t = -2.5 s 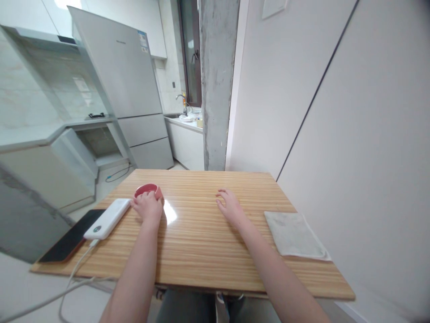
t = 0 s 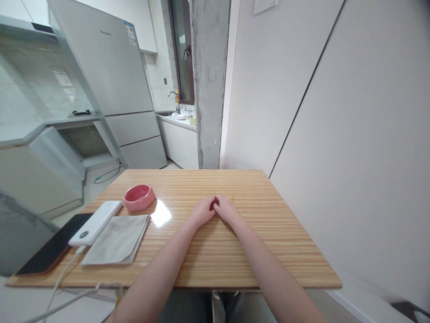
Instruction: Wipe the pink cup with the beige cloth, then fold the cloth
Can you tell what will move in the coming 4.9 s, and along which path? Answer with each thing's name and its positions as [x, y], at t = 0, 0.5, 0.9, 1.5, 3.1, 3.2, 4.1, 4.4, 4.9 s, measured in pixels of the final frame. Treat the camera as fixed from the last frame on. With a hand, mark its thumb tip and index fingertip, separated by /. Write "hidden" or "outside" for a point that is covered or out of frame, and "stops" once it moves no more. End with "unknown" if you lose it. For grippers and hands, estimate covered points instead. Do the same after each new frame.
pink cup: [139, 197] [141, 195] [195, 194] [213, 202] [213, 205] [213, 204] [201, 188] stops
beige cloth: [118, 239] [118, 239] [118, 239] [118, 239] [248, 176] [243, 179] [208, 196] stops
left hand: [215, 209]/[220, 203] [154, 197]/[145, 193] [200, 205]/[198, 204] [218, 216]/[218, 212] [204, 194]/[201, 196] [205, 198]/[205, 199] [198, 194]/[192, 180] [198, 196]/[195, 180] [197, 195]/[197, 181]
right hand: [215, 203]/[212, 202] [216, 193]/[212, 192] [220, 188]/[217, 185] [220, 194]/[216, 191] [252, 178]/[248, 174] unknown

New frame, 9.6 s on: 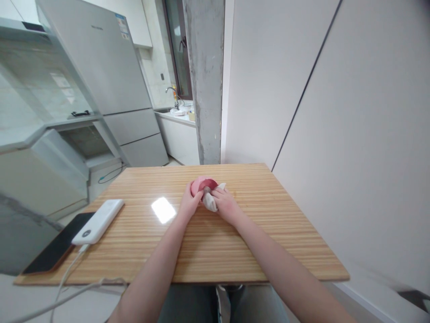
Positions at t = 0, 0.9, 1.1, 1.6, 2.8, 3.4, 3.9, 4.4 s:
left hand: [205, 189]/[197, 181] [203, 188]/[190, 175] [209, 188]/[192, 178] [209, 188]/[197, 180] [205, 188]/[194, 178] [209, 188]/[194, 180] [208, 188]/[192, 178] [208, 188]/[199, 181]

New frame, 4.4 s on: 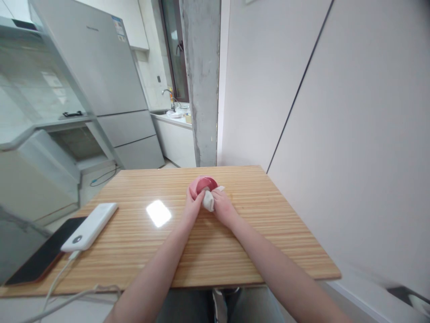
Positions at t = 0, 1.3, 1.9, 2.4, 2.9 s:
beige cloth: [211, 198] [207, 198] [208, 200] [208, 201] [231, 181]
left hand: [205, 190]/[195, 184] [199, 188]/[189, 181] [200, 189]/[190, 182] [201, 189]/[195, 183] [196, 191]/[196, 187]
right hand: [207, 202]/[205, 201] [206, 202]/[205, 203] [206, 203]/[204, 203] [206, 204]/[204, 203] [226, 191]/[224, 178]

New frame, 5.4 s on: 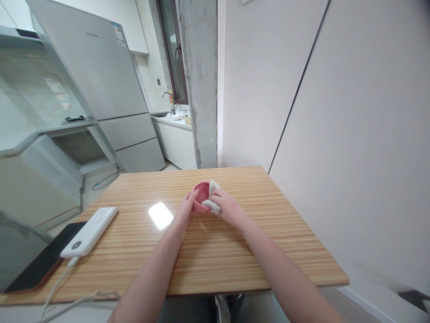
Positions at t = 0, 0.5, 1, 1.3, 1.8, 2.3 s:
right hand: [208, 210]/[207, 205] [208, 207]/[207, 206] [205, 206]/[205, 203] [203, 207]/[202, 201] [204, 207]/[201, 203] [203, 210]/[198, 208]

